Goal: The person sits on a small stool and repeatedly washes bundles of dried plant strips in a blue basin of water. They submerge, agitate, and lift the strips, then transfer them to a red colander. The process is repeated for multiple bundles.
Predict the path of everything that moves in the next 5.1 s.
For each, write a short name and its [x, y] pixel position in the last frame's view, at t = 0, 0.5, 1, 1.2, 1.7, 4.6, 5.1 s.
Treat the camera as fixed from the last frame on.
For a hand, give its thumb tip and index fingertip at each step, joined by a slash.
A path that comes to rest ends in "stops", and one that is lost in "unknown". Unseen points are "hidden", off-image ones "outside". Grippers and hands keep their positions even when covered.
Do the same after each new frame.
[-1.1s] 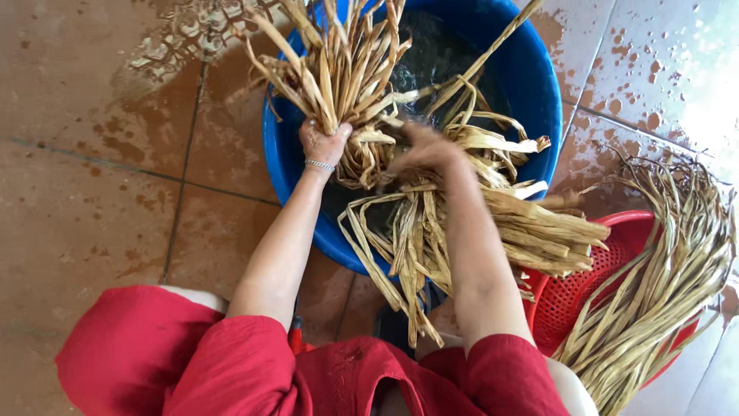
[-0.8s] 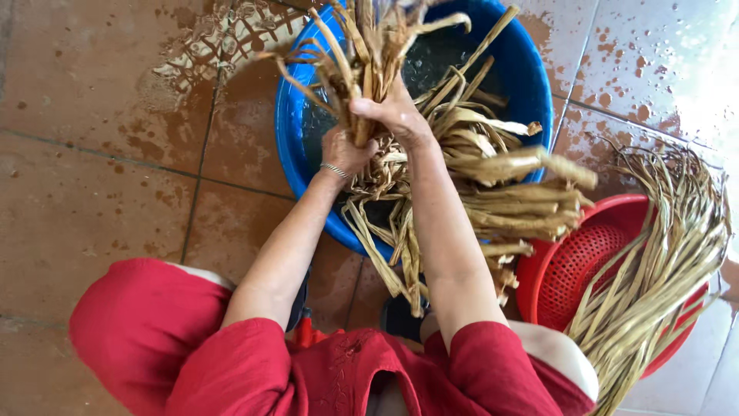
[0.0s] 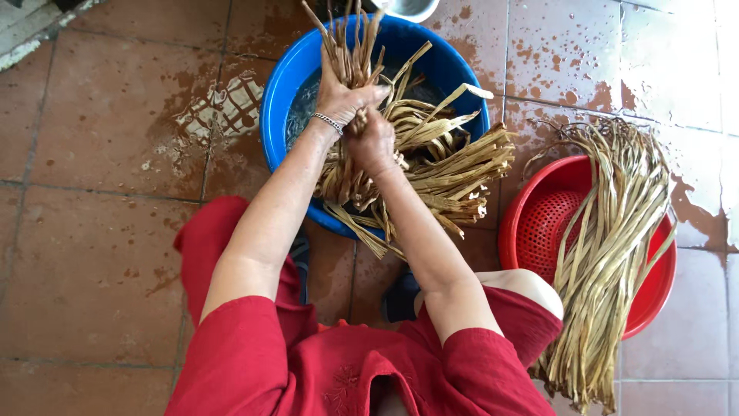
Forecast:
bundle of dried plant strips: [393, 144] [386, 163] [391, 165] [387, 163] [399, 159] hidden hidden
left hand: [382, 86]/[345, 40] [389, 83]/[380, 78] [386, 96]/[369, 67] [358, 89]/[383, 87] [412, 182]/[395, 77] unknown
right hand: [342, 121]/[354, 109] [360, 130]/[385, 121] [375, 113]/[385, 76] [367, 123]/[400, 88] [420, 109]/[424, 85] [356, 199]/[358, 188] [325, 195]/[327, 200]

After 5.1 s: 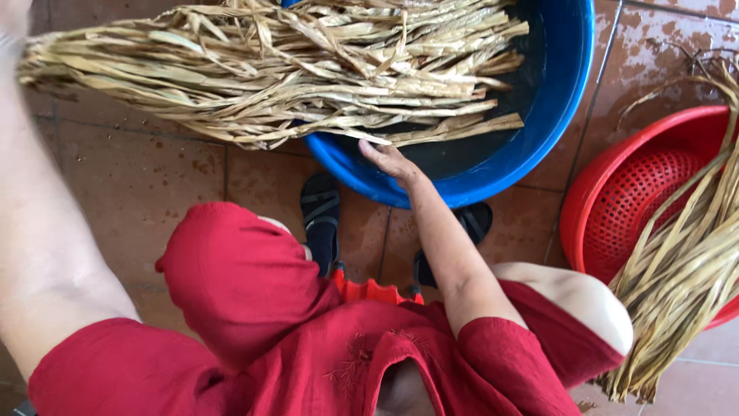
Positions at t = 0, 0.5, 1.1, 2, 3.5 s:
bundle of dried plant strips: hidden [309, 75] [319, 97] [325, 88] [83, 171]
right hand: [357, 135]/[362, 135] [399, 101]/[360, 108] [374, 89]/[357, 85] [371, 61]/[334, 57] [370, 205]/[380, 158]

